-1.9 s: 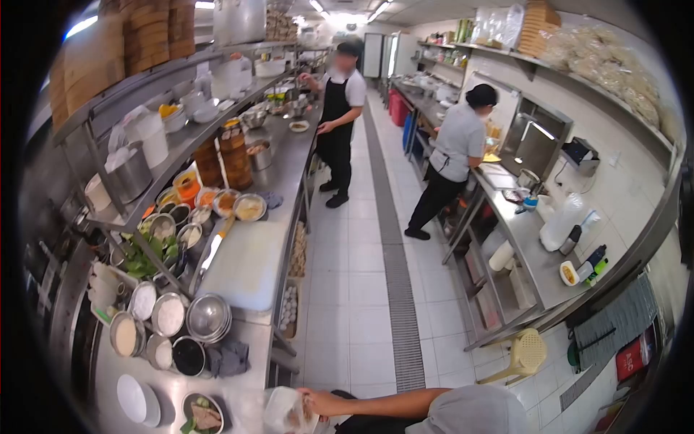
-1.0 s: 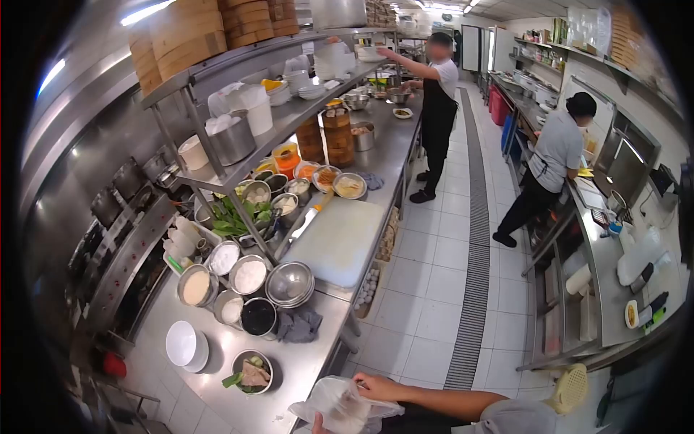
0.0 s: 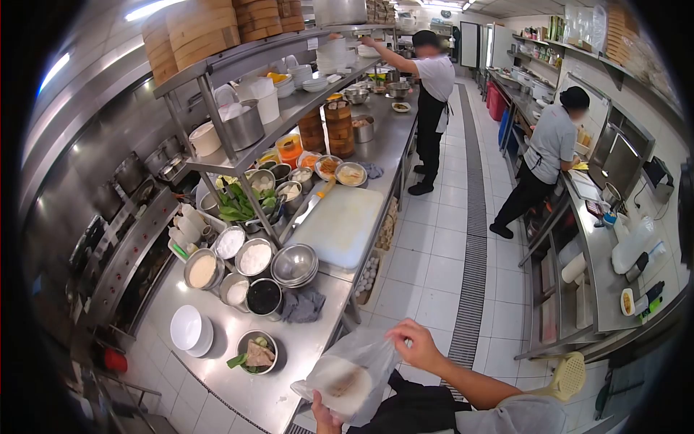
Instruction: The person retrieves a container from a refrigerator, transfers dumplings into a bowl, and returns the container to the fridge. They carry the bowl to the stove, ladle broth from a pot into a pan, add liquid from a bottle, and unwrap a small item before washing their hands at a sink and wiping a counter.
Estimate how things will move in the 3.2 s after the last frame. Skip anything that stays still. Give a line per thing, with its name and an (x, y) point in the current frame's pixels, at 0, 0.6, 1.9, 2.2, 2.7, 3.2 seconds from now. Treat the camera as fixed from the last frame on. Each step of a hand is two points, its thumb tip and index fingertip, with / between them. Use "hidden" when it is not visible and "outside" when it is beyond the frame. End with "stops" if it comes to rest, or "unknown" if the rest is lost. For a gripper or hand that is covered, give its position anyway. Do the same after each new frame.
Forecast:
small plastic tub of sliced meat with a plastic bag: (343, 382) (356, 377) (369, 380) (345, 369) hidden hidden
left hand: (313, 387)/(332, 372) (335, 377)/(351, 372) (294, 398)/(286, 391) (286, 398)/(276, 395) (303, 400)/(284, 391) (304, 396)/(286, 388)
right hand: (393, 342)/(383, 338) (372, 378)/(367, 377) (391, 378)/(391, 371) (360, 370)/(359, 361) (294, 356)/(292, 353) (312, 359)/(312, 357)

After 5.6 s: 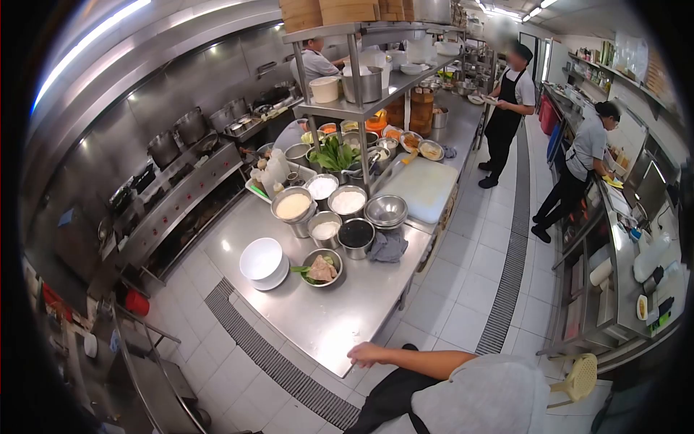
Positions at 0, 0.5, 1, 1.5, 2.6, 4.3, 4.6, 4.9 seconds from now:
clear rectangular dumpling container: hidden hidden hidden hidden hidden hidden outside (375, 373)
translucent rectangular container lid: hidden hidden hidden hidden hidden hidden outside (372, 368)

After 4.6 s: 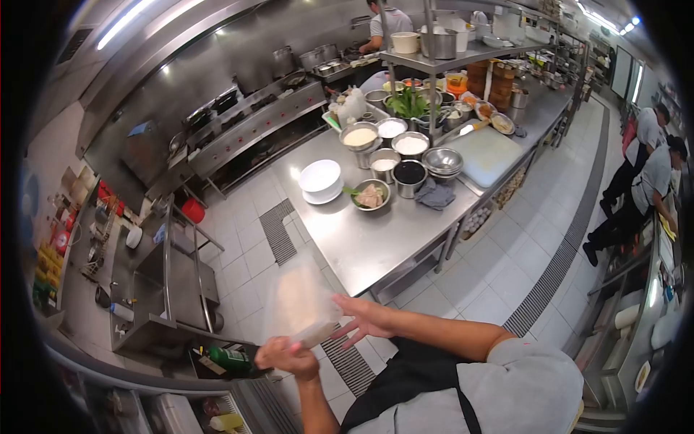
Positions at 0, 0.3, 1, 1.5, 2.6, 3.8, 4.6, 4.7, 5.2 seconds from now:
clear rectangular dumpling container: (300, 304) (361, 284) (380, 244) (378, 245) (373, 248) (366, 258) (381, 266) (375, 266) (373, 257)
translucent rectangular container lid: (297, 297) (370, 271) (393, 221) (382, 224) (383, 213) (385, 217) (411, 203) (405, 187) (332, 257)
left hand: (295, 341)/(287, 340) (369, 309)/(362, 311) (421, 265)/(415, 261) (422, 260)/(415, 257) (421, 249)/(416, 251) (425, 241)/(418, 231) (410, 212)/(404, 217) (398, 195)/(392, 203) (297, 249)/(298, 263)
right hand: (337, 296)/(328, 300) (385, 272)/(372, 276) (413, 238)/(412, 245) (420, 229)/(423, 240) (416, 219)/(422, 228) (418, 235)/(418, 242) (416, 234)/(417, 242) (417, 233)/(417, 240) (418, 241)/(415, 231)

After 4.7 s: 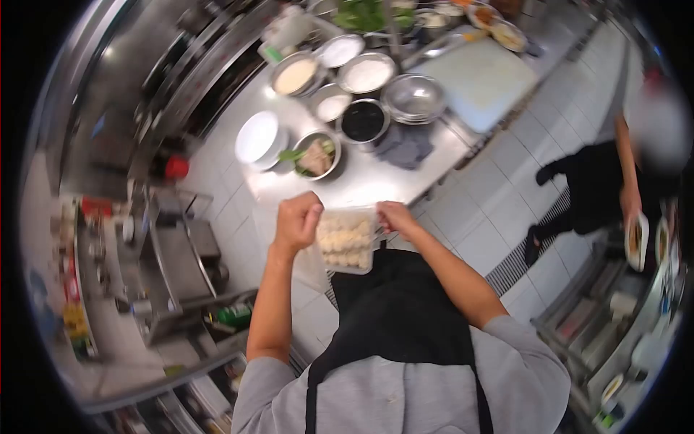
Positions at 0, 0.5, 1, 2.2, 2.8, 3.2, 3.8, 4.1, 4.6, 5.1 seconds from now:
translucent rectangular container lid: (291, 250) (251, 326) (259, 318) (280, 304) (282, 299) (290, 296) (290, 300) (292, 299) (297, 300) (275, 300)
small clump of pale dumplings: hidden hidden hidden (257, 252) (262, 248) (273, 240) (279, 251) (280, 256) (281, 253) (255, 246)
left hand: (317, 203)/(313, 212) (222, 281)/(230, 289) (270, 268)/(269, 263) (277, 242)/(281, 246) (283, 229)/(286, 236) (287, 230)/(289, 234) (276, 231)/(284, 236) (275, 232)/(280, 236) (275, 230)/(282, 234) (295, 239)/(289, 230)
right hand: (377, 203)/(377, 212) (368, 235)/(363, 222) (333, 253)/(320, 237) (297, 254)/(284, 228) (299, 246)/(287, 222) (305, 233)/(300, 219) (311, 252)/(303, 229) (316, 246)/(307, 232) (321, 251)/(310, 237) (297, 216)/(296, 215)

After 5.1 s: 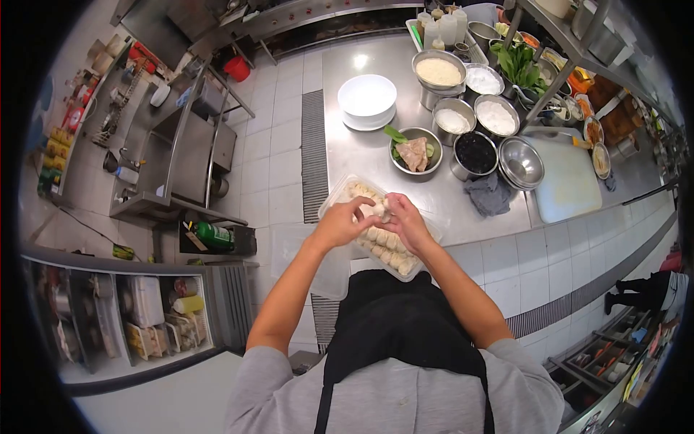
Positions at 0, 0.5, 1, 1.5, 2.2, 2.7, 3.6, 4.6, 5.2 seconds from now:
translucent rectangular container lid: (313, 261) (321, 264) (316, 265) (292, 278) (314, 269) (316, 267) (323, 246) (386, 227) (381, 226)
small clump of pale dumplings: (375, 209) (381, 212) (406, 174) (401, 158) stops
pale dumpling: hidden hidden hidden hidden (359, 231) (358, 230) (408, 151) hidden hidden
left hand: (375, 217)/(370, 204) (373, 218)/(369, 204) (360, 210)/(356, 195) (340, 213)/(329, 214) (347, 205)/(346, 217) (349, 202)/(348, 215) (302, 165)/(311, 180) (333, 193)/(329, 187) (332, 202)/(330, 192)
right hand: (391, 197)/(384, 194) (401, 198)/(390, 199) (390, 176)/(402, 166) (390, 195)/(388, 185) (363, 235)/(361, 220) (365, 235)/(361, 224) (407, 176)/(408, 162) (420, 247)/(420, 272) (423, 243)/(437, 233)

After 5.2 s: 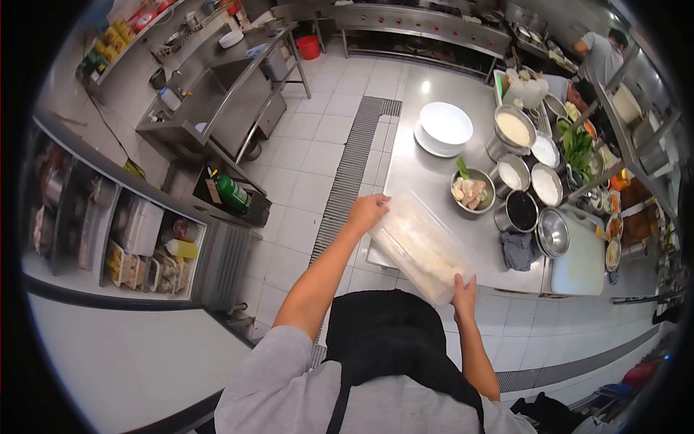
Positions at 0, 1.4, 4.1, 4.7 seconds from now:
clear rectangular dumpling container: (421, 250) (34, 219) hidden hidden
steel bowl with greens and sliced meat: (473, 191) hidden (470, 144) (385, 50)
left hand: (386, 207)/(386, 197) (174, 410)/(167, 413) (181, 170)/(181, 171) (373, 42)/(375, 46)
right hand: (454, 273)/(465, 269) (37, 191)/(42, 191) (489, 157)/(494, 159) (405, 57)/(407, 60)

